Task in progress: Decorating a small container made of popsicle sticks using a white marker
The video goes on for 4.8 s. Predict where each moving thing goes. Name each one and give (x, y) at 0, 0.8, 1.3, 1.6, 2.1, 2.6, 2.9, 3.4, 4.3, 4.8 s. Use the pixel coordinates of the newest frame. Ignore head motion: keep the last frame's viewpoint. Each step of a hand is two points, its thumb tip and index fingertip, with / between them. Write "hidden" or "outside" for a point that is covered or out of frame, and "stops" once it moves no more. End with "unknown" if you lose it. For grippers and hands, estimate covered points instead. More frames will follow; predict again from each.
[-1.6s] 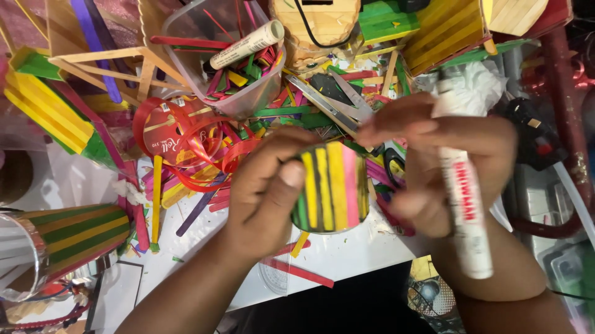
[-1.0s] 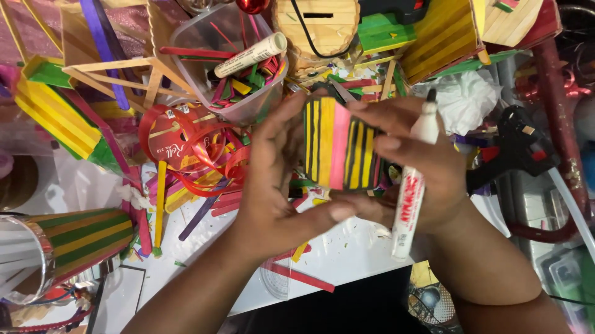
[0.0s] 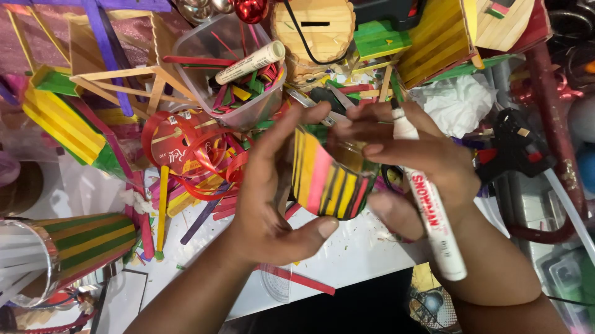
small striped popsicle-stick container: (333, 176) (326, 149) (325, 174) (339, 189) (353, 177) (336, 192) (334, 190) (332, 190) (342, 182) (339, 173)
white Snowman board marker: (427, 193) (424, 198) (447, 184) (421, 200) (445, 184) (418, 184) (423, 188) (455, 178) (455, 175) (449, 183)
left hand: (331, 219)/(296, 112) (328, 201)/(301, 122) (276, 152)/(328, 134) (301, 152)/(343, 142) (328, 216)/(332, 134) (347, 226)/(342, 147) (340, 226)/(335, 146) (296, 215)/(319, 142) (349, 214)/(338, 134) (361, 222)/(310, 116)
right hand: (371, 205)/(371, 151) (377, 162)/(372, 153) (377, 212)/(407, 139) (355, 252)/(387, 156) (397, 236)/(417, 131) (360, 160)/(370, 146) (369, 152)/(362, 153) (396, 172)/(409, 136) (392, 145)/(426, 133) (386, 165)/(402, 147)

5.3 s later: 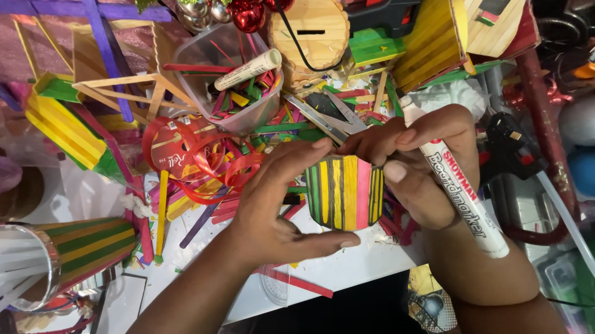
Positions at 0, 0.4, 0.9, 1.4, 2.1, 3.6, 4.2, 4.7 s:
small striped popsicle-stick container: (345, 191) (339, 194) (311, 162) (322, 165) (325, 166) (326, 167) (326, 168) (329, 171)
white Snowman board marker: (451, 176) (445, 177) (467, 198) (477, 191) (469, 195) (472, 185) stops
left hand: (352, 238)/(322, 150) (352, 229)/(324, 150) (342, 192)/(299, 146) (343, 203)/(304, 138) (345, 199)/(310, 143) (348, 205)/(312, 142) (348, 206)/(314, 143) (351, 209)/(316, 147)
right hand: (391, 167)/(411, 144) (384, 164)/(407, 141) (399, 199)/(387, 173) (380, 208)/(376, 188) (374, 208)/(364, 189) (378, 196)/(374, 179) (379, 198)/(378, 180) (381, 193)/(378, 176)

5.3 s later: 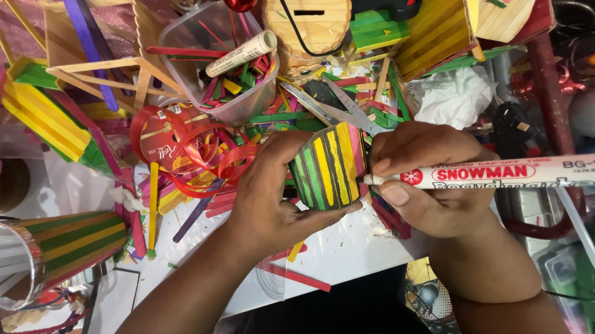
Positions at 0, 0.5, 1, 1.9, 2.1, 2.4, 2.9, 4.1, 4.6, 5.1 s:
small striped popsicle-stick container: (329, 167) (330, 169) (331, 172) (333, 174) (334, 174) (335, 177) (337, 179) (341, 183) stops
white Snowman board marker: (487, 173) (489, 174) (491, 174) (489, 165) (490, 164) (493, 162) (497, 160) (505, 158) stops
left hand: (351, 205)/(317, 142) (353, 209)/(319, 144) (354, 211)/(323, 146) (353, 211)/(326, 148) (353, 212)/(327, 149) (354, 214)/(330, 153) (357, 216)/(335, 155) (361, 219)/(343, 155) (361, 222)/(340, 159) (361, 223)/(340, 159)
right hand: (386, 185)/(382, 166) (387, 184)/(386, 164) (388, 187)/(386, 166) (391, 173)/(388, 151) (390, 177)/(391, 156) (396, 171)/(390, 147) (397, 169)/(395, 148) (403, 162)/(394, 142) (410, 162)/(407, 138) (408, 160)/(404, 137)

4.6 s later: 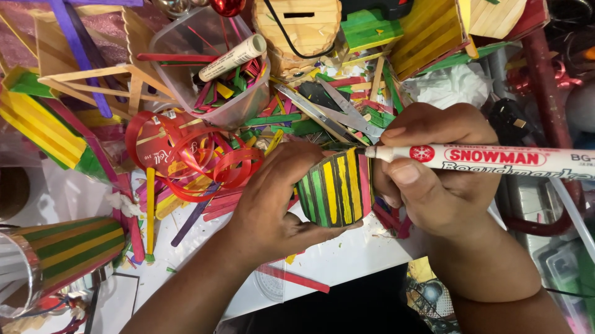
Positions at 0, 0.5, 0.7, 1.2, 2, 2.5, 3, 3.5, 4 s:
white Snowman board marker: (494, 160) (495, 159) (495, 159) (487, 165) (489, 167) (488, 168) (488, 168) (484, 196) (482, 197)
right hand: (399, 163)/(396, 139) (396, 162)/(393, 139) (399, 162)/(396, 137) (392, 168)/(390, 140) (395, 168)/(395, 142) (390, 172)/(390, 146) (391, 173)/(388, 148) (385, 182)/(397, 153) (388, 181)/(395, 159)

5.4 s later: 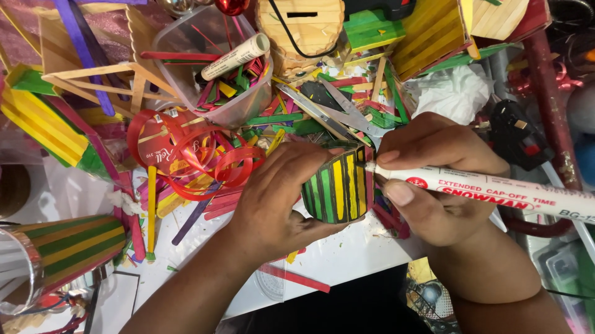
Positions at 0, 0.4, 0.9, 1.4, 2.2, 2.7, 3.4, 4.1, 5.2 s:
white Snowman board marker: (486, 192) (488, 190) (491, 190) (488, 187) (488, 194) (488, 193) (485, 196) (482, 205) (478, 212)
left hand: (356, 216)/(333, 157) (355, 217)/(334, 157) (356, 218)/(334, 154) (356, 221)/(335, 154) (355, 225)/(337, 154) (355, 227)/(334, 154) (356, 223)/(332, 152) (355, 224)/(330, 150) (352, 222)/(326, 146)
right hand: (390, 184)/(391, 161) (390, 185)/(393, 160) (390, 190)/(388, 167) (390, 184)/(390, 158) (388, 194)/(383, 171) (387, 195)/(384, 171) (386, 200)/(380, 173) (383, 207)/(375, 183) (380, 214)/(368, 197)

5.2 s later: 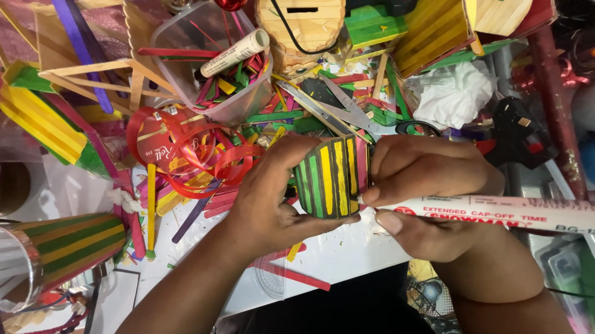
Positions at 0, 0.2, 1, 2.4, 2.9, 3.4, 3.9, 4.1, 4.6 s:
white Snowman board marker: (481, 212) (481, 208) (478, 216) (484, 211) (487, 204) (488, 203) (488, 200) (490, 197) (496, 187)
right hand: (381, 213)/(369, 195) (383, 211)/(371, 192) (376, 219)/(364, 202) (382, 220)/(371, 203) (385, 208)/(374, 191) (387, 208)/(376, 192) (389, 205)/(378, 188) (389, 203)/(381, 179) (396, 188)/(392, 168)

